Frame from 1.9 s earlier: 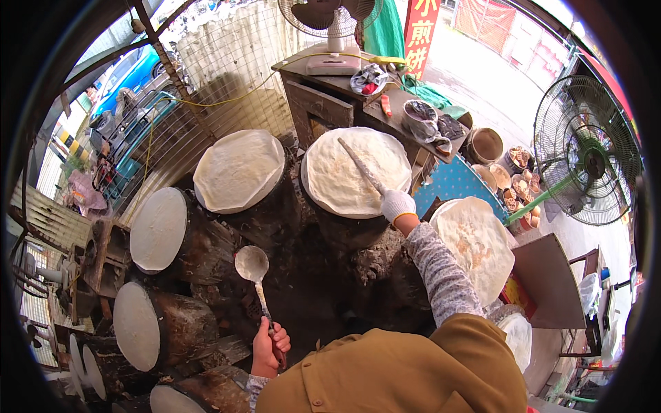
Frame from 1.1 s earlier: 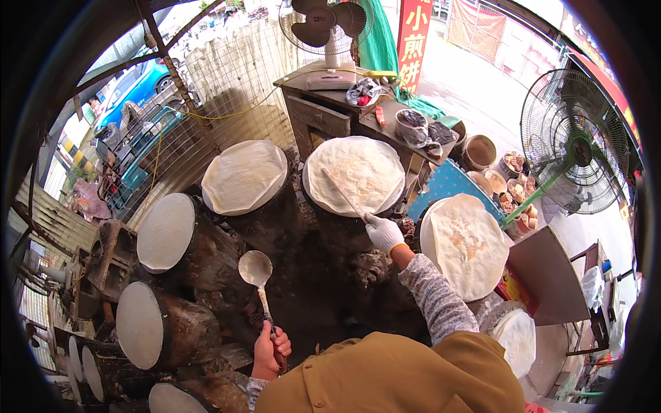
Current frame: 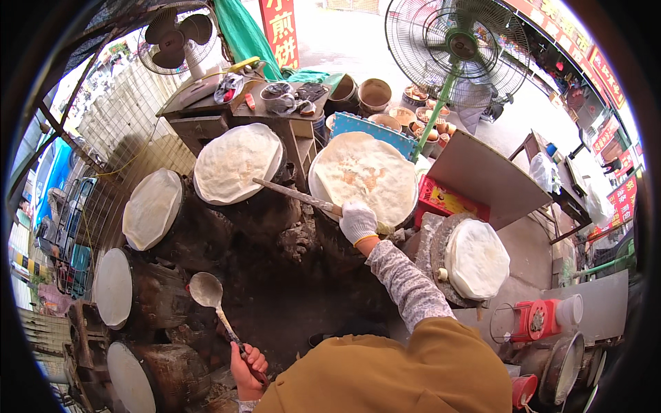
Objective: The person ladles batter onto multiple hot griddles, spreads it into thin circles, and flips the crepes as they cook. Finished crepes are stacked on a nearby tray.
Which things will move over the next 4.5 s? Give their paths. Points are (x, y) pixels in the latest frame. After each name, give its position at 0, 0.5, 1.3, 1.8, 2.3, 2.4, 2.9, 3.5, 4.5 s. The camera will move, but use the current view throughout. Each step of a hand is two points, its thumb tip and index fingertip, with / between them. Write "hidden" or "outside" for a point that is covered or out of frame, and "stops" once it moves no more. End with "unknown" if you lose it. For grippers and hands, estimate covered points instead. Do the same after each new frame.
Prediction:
metal ladle: (222, 316) (292, 278) (376, 255) (340, 284) (305, 320) (306, 318) (324, 299) (336, 300) (317, 352)
long wooden spreader stick: (302, 197) (488, 134) (474, 317) (406, 213) (349, 195) (359, 185) (552, 165) (608, 240) (614, 266)
browned crepe: (364, 180) (421, 152) (474, 259) (483, 252) stops
small torn crepe scrap: hidden (387, 221) (387, 221) (387, 221) (378, 227) (381, 231) (546, 268) hidden hidden
left hand: (230, 342)/(246, 352) (294, 303)/(310, 316) (371, 280)/(386, 294) (347, 307)/(367, 317) (318, 340)/(339, 346) (319, 338)/(340, 344) (336, 318)/(357, 327) (345, 325)/(367, 331) (335, 366)/(359, 367)
right hand: (343, 215)/(348, 211) (471, 168)/(469, 170) (484, 289)/(482, 293) (432, 251)/(433, 246) (379, 229)/(386, 226) (381, 232)/(385, 235) (530, 278)/(514, 266) (581, 284)/(569, 295) (591, 334)/(585, 348)

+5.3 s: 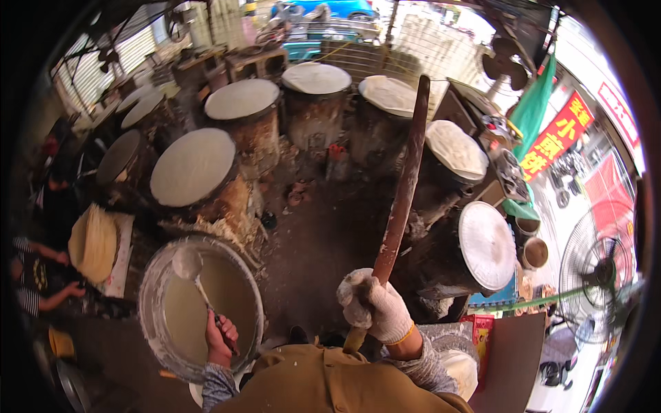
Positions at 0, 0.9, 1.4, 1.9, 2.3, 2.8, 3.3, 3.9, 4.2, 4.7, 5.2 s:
metal ladle: (202, 292) (218, 335) (178, 316) (136, 316) (196, 275) (471, 225) (508, 261) (513, 199) (501, 205) (485, 210) (470, 203)
long wooden spreader stick: (403, 201) (240, 315) (221, 311) (182, 291) (255, 255) (464, 276) (488, 305) (498, 281) (500, 263) (499, 257) (501, 264)
left hand: (207, 308)/(219, 321) (225, 347)/(230, 356) (182, 333)/(187, 341) (144, 344)/(155, 354) (188, 296)/(194, 311) (447, 233)/(447, 253) (497, 264)/(489, 272) (502, 208)/(494, 210) (486, 209)/(482, 221) (464, 212)/(464, 222) (450, 204)/(450, 214)
right hand: (376, 281)/(349, 280) (265, 314)/(268, 312) (258, 323)/(254, 321) (236, 309)/(228, 301) (309, 291)/(303, 274) (448, 327)/(449, 313) (477, 322)/(476, 316) (475, 301)/(486, 300) (486, 275)/(487, 275) (487, 265)/(487, 267) (486, 282)/(488, 282)

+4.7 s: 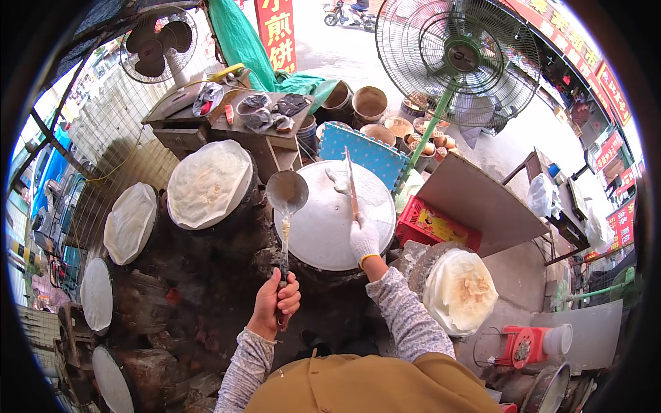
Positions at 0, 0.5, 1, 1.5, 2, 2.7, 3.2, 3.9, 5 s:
metal ladle: (285, 230) (266, 248) (261, 259) (268, 268) (270, 277) (273, 288) (276, 290) (247, 302) (242, 324)
long wooden spreader stick: (353, 196) (364, 200) (377, 199) (347, 205) (345, 223) (343, 223) (340, 232) (324, 262) (349, 264)
left hand: (275, 267)/(288, 280) (258, 281)/(270, 294) (254, 290)/(266, 303) (265, 300)/(279, 309) unknown
right hand: (355, 222)/(357, 216) (374, 234)/(375, 227) (392, 230)/(392, 226) (374, 226)/(371, 223) (383, 232)/(377, 231) (379, 226)/(375, 228) (380, 232)/(374, 233) (331, 295)/(331, 299) (349, 291)/(348, 297)

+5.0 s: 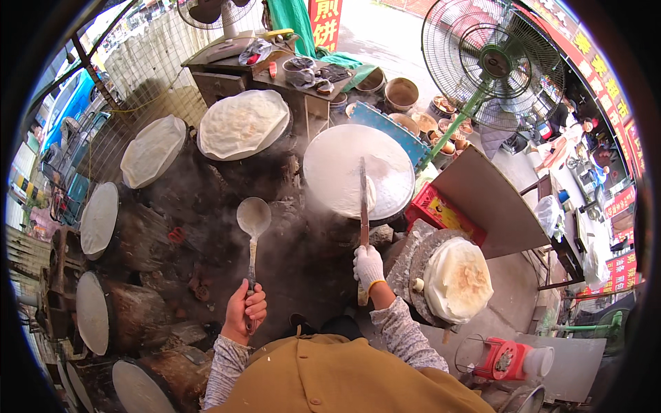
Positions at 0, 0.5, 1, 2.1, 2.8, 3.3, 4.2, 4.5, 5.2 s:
metal ladle: (252, 253) (260, 248) (269, 240) (302, 219) (315, 216) (326, 219) (326, 195) (353, 194) (165, 257)
long wooden spreader stick: (365, 219) (372, 220) (378, 217) (389, 218) (395, 189) (375, 197) (388, 199) (357, 201) (381, 172)
left hand: (245, 278)/(256, 289) (250, 276)/(261, 286) (258, 269)/(270, 280) (290, 250)/(304, 261) (304, 245)/(318, 254) (312, 245)/(324, 256) (321, 212)/(329, 223) (359, 207)/(371, 216) (181, 308)/(200, 327)
right hand: (360, 246)/(357, 252) (368, 247)/(364, 254) (377, 251)/(374, 259) (414, 247)/(412, 256) (402, 216)/(401, 208) (380, 228)/(380, 220) (404, 232)/(402, 224) (370, 247)/(370, 241) (400, 200)/(398, 189)

